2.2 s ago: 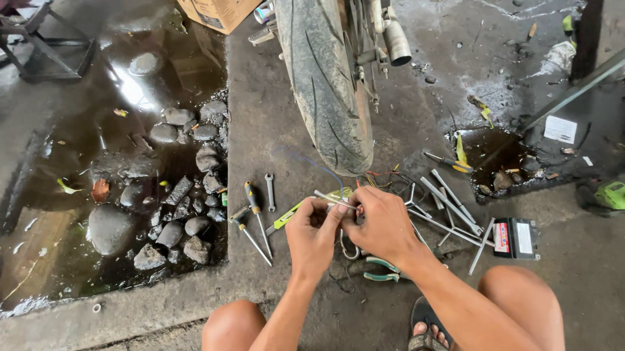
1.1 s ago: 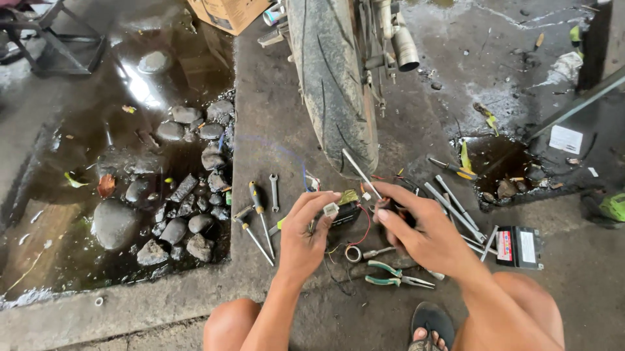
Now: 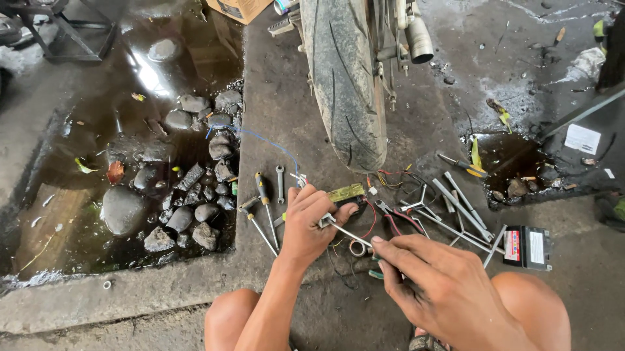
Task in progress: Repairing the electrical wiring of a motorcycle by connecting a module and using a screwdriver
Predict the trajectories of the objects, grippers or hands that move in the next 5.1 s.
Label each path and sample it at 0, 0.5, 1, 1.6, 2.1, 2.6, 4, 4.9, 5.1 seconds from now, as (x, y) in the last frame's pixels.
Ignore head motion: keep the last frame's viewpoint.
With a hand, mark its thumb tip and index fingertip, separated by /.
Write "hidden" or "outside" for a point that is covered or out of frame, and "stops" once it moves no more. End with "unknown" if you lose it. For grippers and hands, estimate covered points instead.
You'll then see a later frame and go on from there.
screwdriver with black and red handle: (374, 248) (376, 248) (375, 253) (379, 232) (375, 204) (360, 208) (391, 237) (366, 243) (365, 245)
black module with wires and white connectors: (320, 219) (327, 222) (330, 226) (323, 219) (343, 208) (343, 210) (316, 217) (315, 222) (317, 222)
left hand: (353, 204)/(325, 221) (361, 206)/(328, 224) (352, 209)/(333, 232) (343, 199)/(324, 215) (325, 183)/(349, 179) (330, 188)/(351, 185) (352, 211)/(336, 216) (328, 197)/(312, 225) (328, 198)/(317, 224)
right hand: (385, 263)/(374, 245) (389, 269)/(375, 249) (393, 270)/(376, 258) (388, 239)/(376, 229) (358, 211)/(350, 203) (343, 214)/(344, 211) (392, 258)/(370, 215) (379, 264)/(366, 246) (378, 265)/(365, 247)

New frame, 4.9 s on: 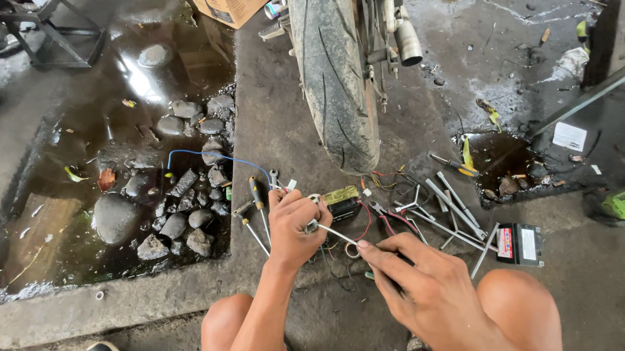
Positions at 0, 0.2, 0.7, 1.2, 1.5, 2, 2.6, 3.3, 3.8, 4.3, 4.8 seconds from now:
screwdriver with black and red handle: (359, 245) (358, 247) (355, 247) (354, 245) (356, 250) (363, 248) (400, 185) (352, 217) (366, 211) (364, 213) (361, 210)
black module with wires and white connectors: (309, 224) (311, 225) (314, 224) (313, 225) (315, 224) (317, 228) (321, 220) (344, 231) (346, 208) (344, 207) (343, 212)
left hand: (321, 200)/(306, 228) (321, 201)/(311, 227) (321, 203)/(314, 228) (321, 203)/(315, 227) (325, 209)/(317, 231) (329, 210)/(321, 229) (327, 184)/(330, 197) (329, 192)/(343, 182) (357, 208)/(349, 189) (351, 199)/(344, 183) (350, 200)/(350, 187)
right hand: (373, 265)/(360, 247) (372, 266)/(359, 248) (373, 271)/(354, 248) (376, 271)/(355, 249) (371, 276)/(357, 258) (371, 267)/(362, 250) (404, 201)/(405, 183) (338, 221)/(341, 216) (356, 210)/(360, 207) (360, 209)/(360, 205) (348, 211)/(353, 212)

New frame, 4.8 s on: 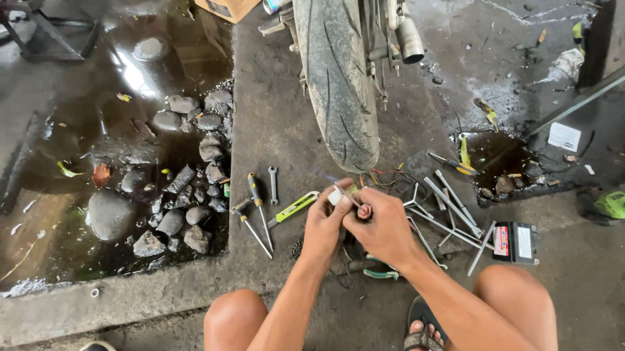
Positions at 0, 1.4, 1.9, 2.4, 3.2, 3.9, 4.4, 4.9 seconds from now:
screwdriver with black and red handle: (359, 207) (345, 240) (353, 250) (350, 249) (358, 215) (362, 210) (367, 219) (374, 201)
black module with wires and white connectors: (342, 209) (309, 224) (323, 236) (315, 242) (339, 234) (347, 215) (333, 233) (340, 214)
left hand: (349, 197)/(349, 184) (320, 191)/(305, 223) (338, 213)/(320, 233) (325, 243)/(325, 245) (307, 185)/(330, 191) (346, 200)/(349, 192) (311, 184)/(320, 181) (325, 191)/(334, 186)
right hand: (347, 207)/(352, 208) (373, 273)/(347, 240) (371, 275)/(357, 254) (362, 271)/(351, 258) (351, 223)/(345, 216) (354, 213)/(359, 210) (353, 224)/(353, 224) (353, 208)/(352, 196)

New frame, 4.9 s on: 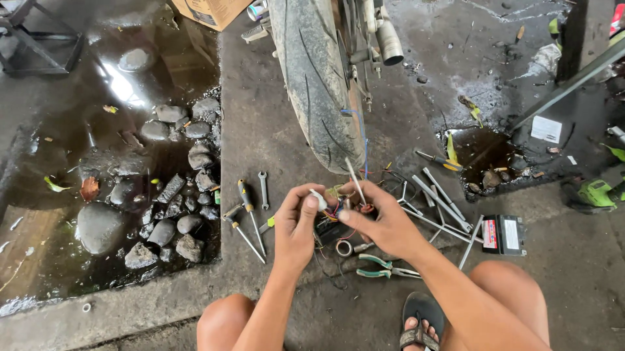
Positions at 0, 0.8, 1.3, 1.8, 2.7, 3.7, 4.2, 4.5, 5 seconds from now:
screwdriver with black and red handle: (363, 202) (380, 197) (364, 221) (359, 251) (332, 242) (335, 251) (383, 245) (372, 211) (346, 253)
black module with wires and white connectors: (330, 216) (335, 214) (314, 218) (297, 226) (296, 225) (307, 233) (301, 225) (305, 231) (299, 229)
left hand: (314, 194)/(323, 189) (341, 222)/(345, 203) (336, 218)/(327, 204) (324, 208)/(317, 201) (313, 198)/(295, 226) (308, 239)/(310, 238) (323, 206)/(301, 227) (330, 217)/(317, 230) (319, 204)/(304, 227)
right hand: (343, 210)/(342, 198) (358, 197)/(353, 191) (366, 229)/(341, 199) (369, 270)/(340, 237) (348, 271)/(330, 241) (354, 280)/(337, 258) (386, 260)/(365, 228) (371, 222)/(356, 203) (363, 273)/(346, 254)

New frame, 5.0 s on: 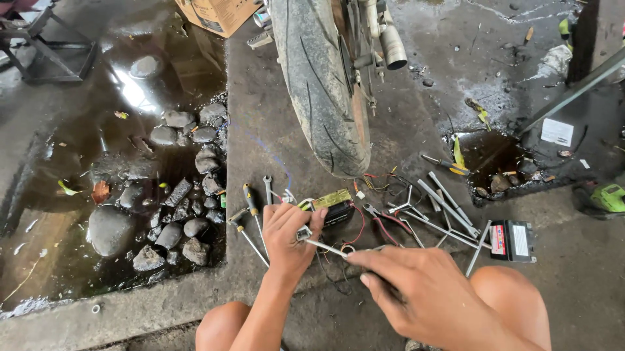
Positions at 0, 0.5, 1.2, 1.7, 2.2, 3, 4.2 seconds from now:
screwdriver with black and red handle: (350, 257) (347, 256) (344, 258) (341, 259) (350, 227) (330, 238) (326, 242)
black module with wires and white connectors: (303, 233) (305, 235) (312, 241) (314, 242) (325, 247) (332, 264) (328, 254)
left hand: (323, 208)/(308, 231) (322, 206)/(304, 233) (327, 213)/(311, 239) (331, 221)/(316, 243) (281, 195)/(318, 191) (304, 198)/(350, 207) (308, 203)/(329, 209)
right hand: (366, 278)/(349, 258) (363, 280)/(347, 257) (357, 283)/(343, 263) (357, 286)/(344, 267) (355, 241)/(344, 226) (328, 245)/(336, 245) (324, 246)/(327, 238)

